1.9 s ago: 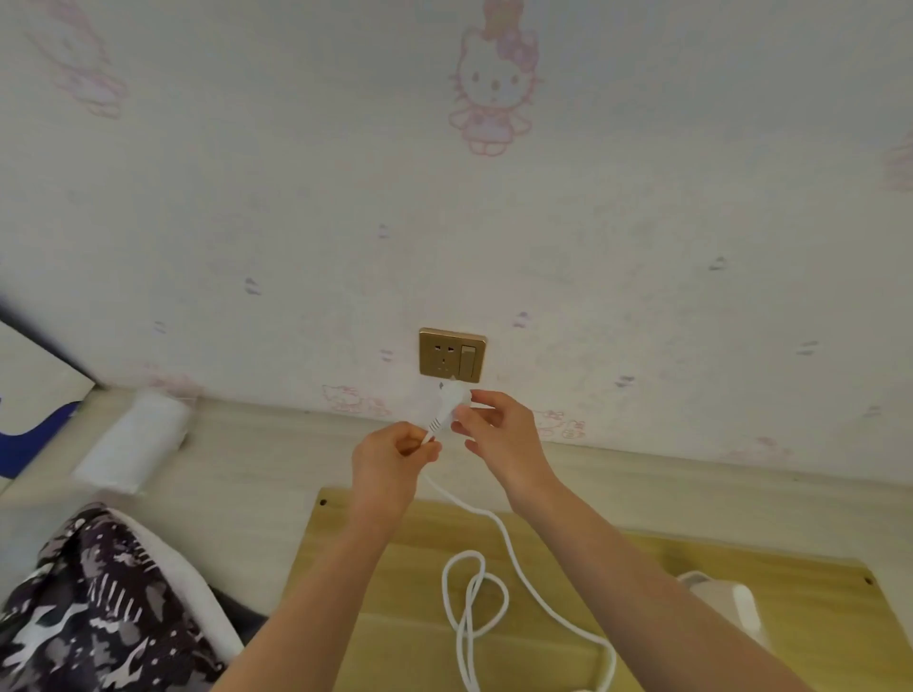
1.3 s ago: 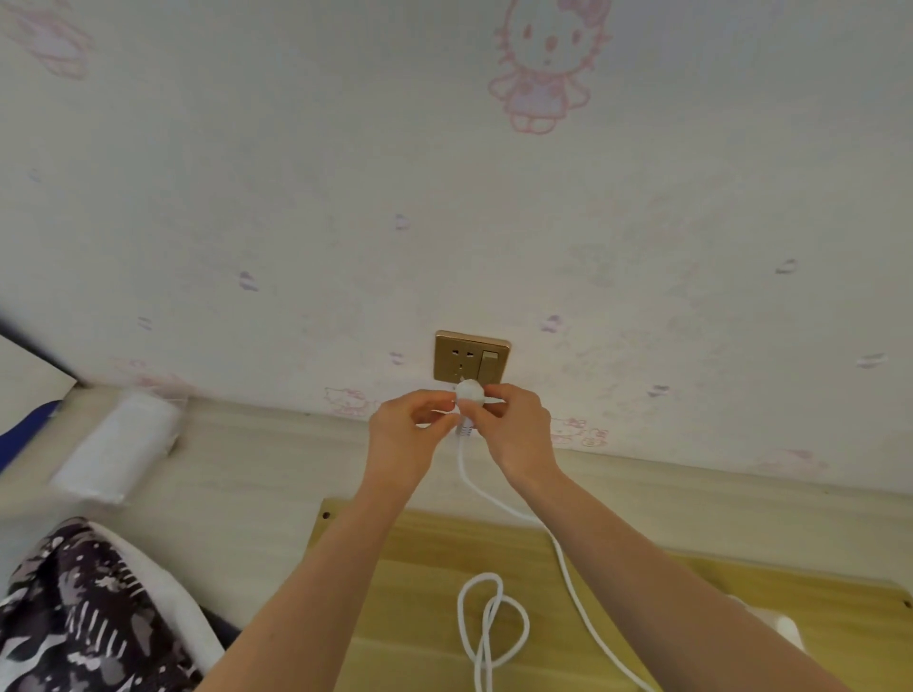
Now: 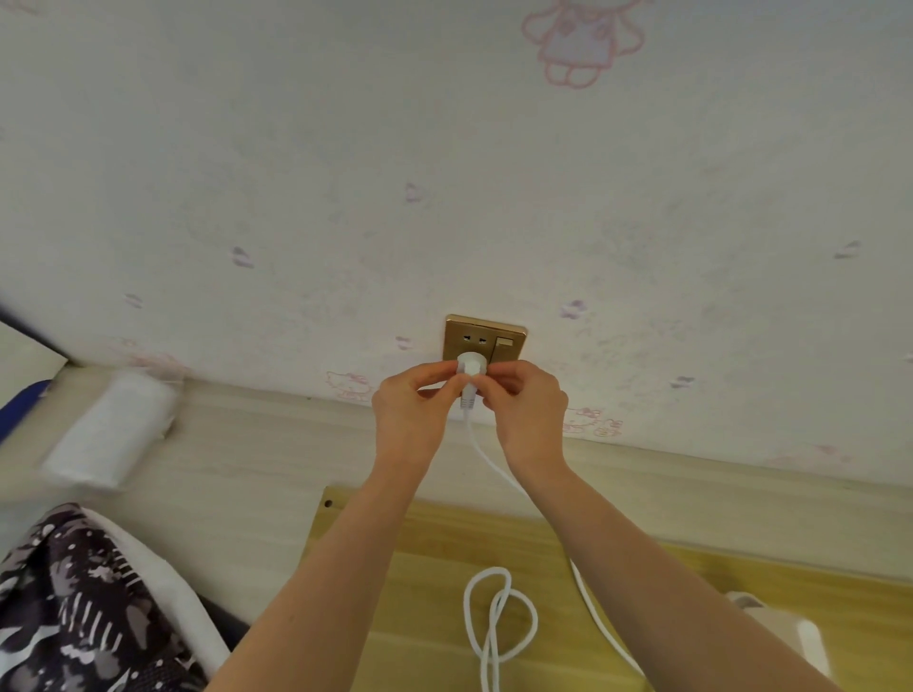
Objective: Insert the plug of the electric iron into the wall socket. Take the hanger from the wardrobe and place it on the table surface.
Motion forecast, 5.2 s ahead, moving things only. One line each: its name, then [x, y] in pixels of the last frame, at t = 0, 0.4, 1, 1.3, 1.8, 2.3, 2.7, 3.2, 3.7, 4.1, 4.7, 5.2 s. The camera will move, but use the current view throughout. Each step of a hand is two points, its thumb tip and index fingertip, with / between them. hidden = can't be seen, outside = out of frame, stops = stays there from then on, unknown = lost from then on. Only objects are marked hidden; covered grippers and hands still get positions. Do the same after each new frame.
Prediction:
left hand: [463, 373]/[462, 361] [463, 374]/[464, 359] [453, 386]/[456, 365] [455, 465]/[462, 447] outside outside outside unknown
right hand: [477, 373]/[480, 368] [477, 371]/[481, 365] [501, 389]/[508, 374] [560, 481]/[560, 453] outside outside outside unknown

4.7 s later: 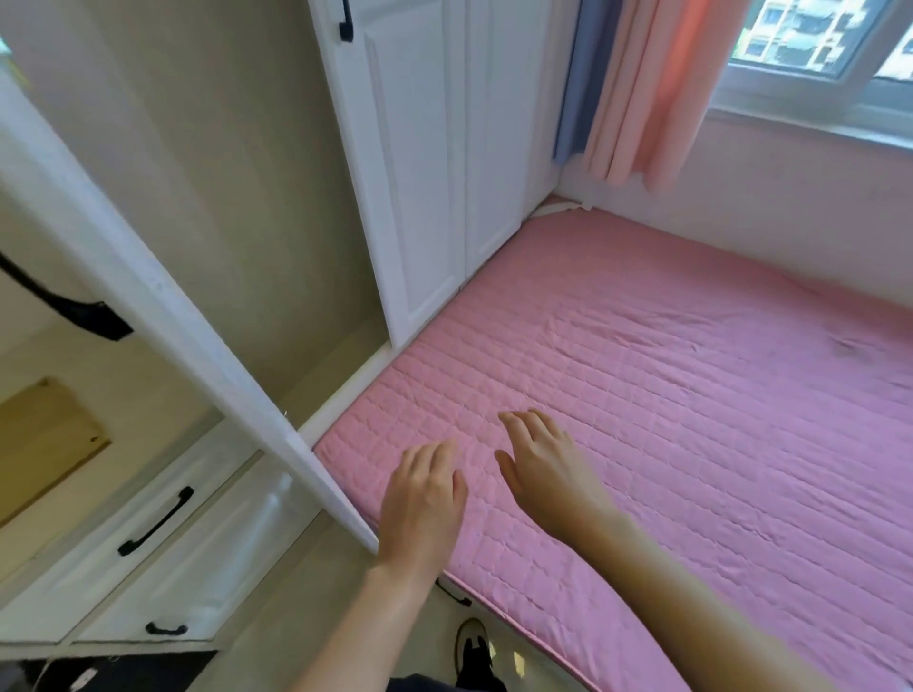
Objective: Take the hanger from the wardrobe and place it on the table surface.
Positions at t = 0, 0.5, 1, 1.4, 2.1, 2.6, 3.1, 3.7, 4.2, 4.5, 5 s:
bunch of pink and yellow-green hangers: hidden outside outside outside outside outside [9, 41] [25, 26] outside outside outside
left hand: [458, 477]/[453, 447] [391, 347]/[382, 323] [295, 237]/[278, 219] [182, 133]/[159, 107] outside outside outside outside outside outside outside
right hand: [498, 451]/[507, 416] [432, 329]/[432, 303] [360, 209]/[347, 190] [266, 112]/[246, 102] outside outside outside outside outside outside outside

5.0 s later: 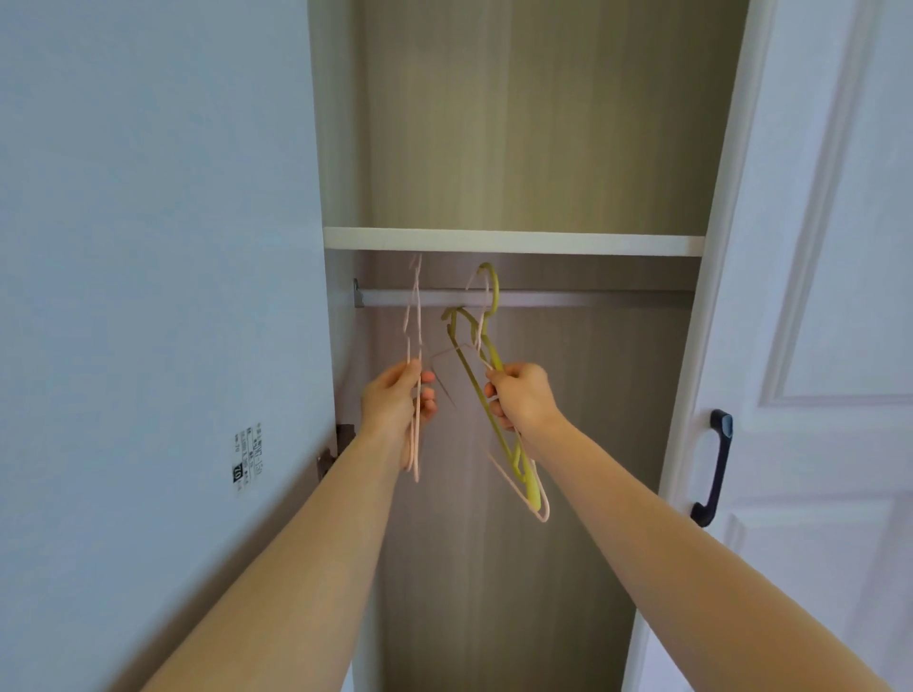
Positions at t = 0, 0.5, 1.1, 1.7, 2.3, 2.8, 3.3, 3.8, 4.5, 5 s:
bunch of pink and yellow-green hangers: [491, 395] [514, 483] outside outside hidden hidden hidden hidden hidden hidden
white wardrobe door with black handle: [164, 335] [164, 335] [164, 335] [164, 335] [164, 335] [164, 335] [164, 335] [164, 335] outside outside
left hand: [419, 367]/[428, 368] [445, 474]/[457, 473] outside outside outside unknown
right hand: [497, 377]/[489, 387] [527, 464]/[511, 481] outside outside unknown

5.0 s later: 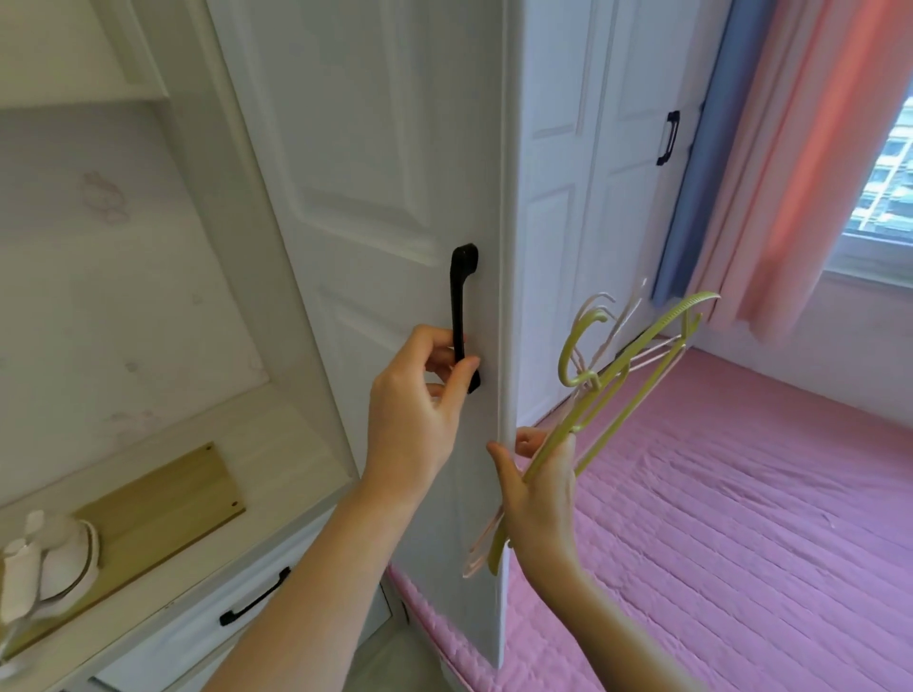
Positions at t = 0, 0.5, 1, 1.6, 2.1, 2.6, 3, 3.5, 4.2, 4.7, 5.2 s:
bunch of pink and yellow-green hangers: [592, 404] [624, 332] [597, 277] [554, 260] [527, 258] [519, 255] [537, 264] [526, 317] [347, 607] outside [205, 595]
white wardrobe door with black handle: [399, 293] [436, 247] [412, 233] [370, 224] [359, 221] [362, 218] [370, 222] [389, 226] stops
left hand: [474, 357]/[463, 345] [547, 291]/[530, 280] [494, 274]/[509, 240] [454, 280]/[475, 234] [440, 281]/[459, 229] [438, 278]/[456, 227] [420, 268]/[448, 241] [436, 362]/[439, 333] [312, 586]/[334, 601] outside [131, 605]/[111, 587]
right hand: [493, 442]/[522, 439] [551, 362]/[573, 355] [539, 302]/[554, 298] [498, 274]/[516, 265] [474, 273]/[494, 258] [469, 272]/[487, 260] [502, 276]/[503, 276] [513, 313]/[508, 328] [335, 588]/[343, 598] outside [229, 567]/[227, 591]

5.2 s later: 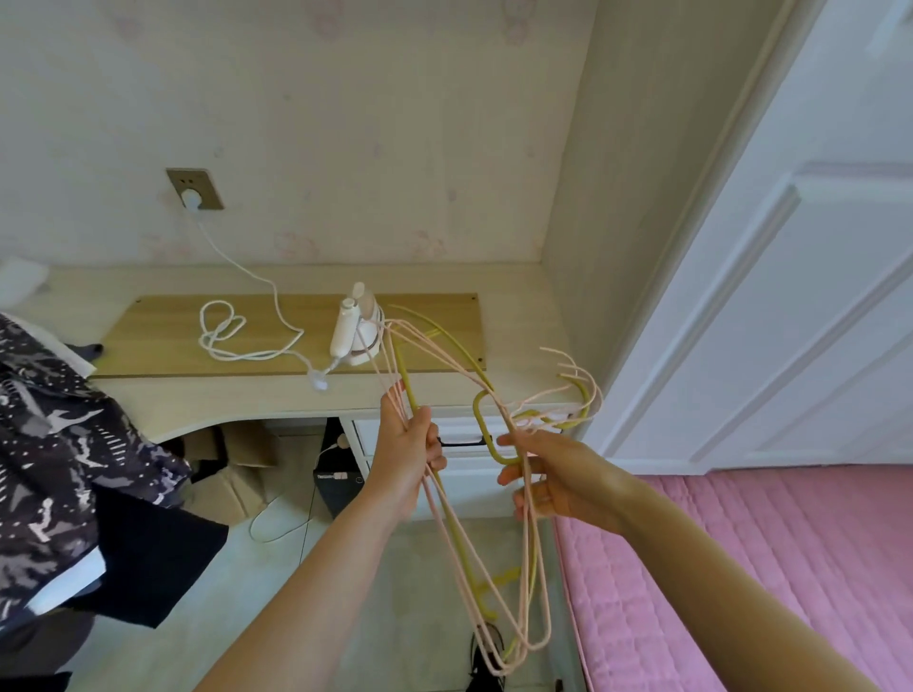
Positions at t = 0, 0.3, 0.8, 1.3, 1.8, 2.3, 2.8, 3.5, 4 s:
bunch of pink and yellow-green hangers: [478, 442] [488, 370] [502, 312] [479, 254] [496, 257] [493, 286] [501, 307] [520, 323] [518, 318]
left hand: [425, 411]/[416, 385] [447, 365]/[432, 337] [425, 298]/[381, 291] [448, 208]/[453, 224] [478, 235]/[480, 236] [478, 268]/[479, 269] [489, 287]/[489, 289] [511, 301]/[510, 299] [502, 298]/[503, 298]
right hand: [511, 437]/[496, 452] [524, 364]/[507, 365] [524, 303]/[511, 302] [489, 255]/[482, 252] [508, 275]/[508, 273] [500, 308]/[501, 307] [491, 323]/[497, 326] [501, 334]/[510, 337] [505, 330]/[513, 328]

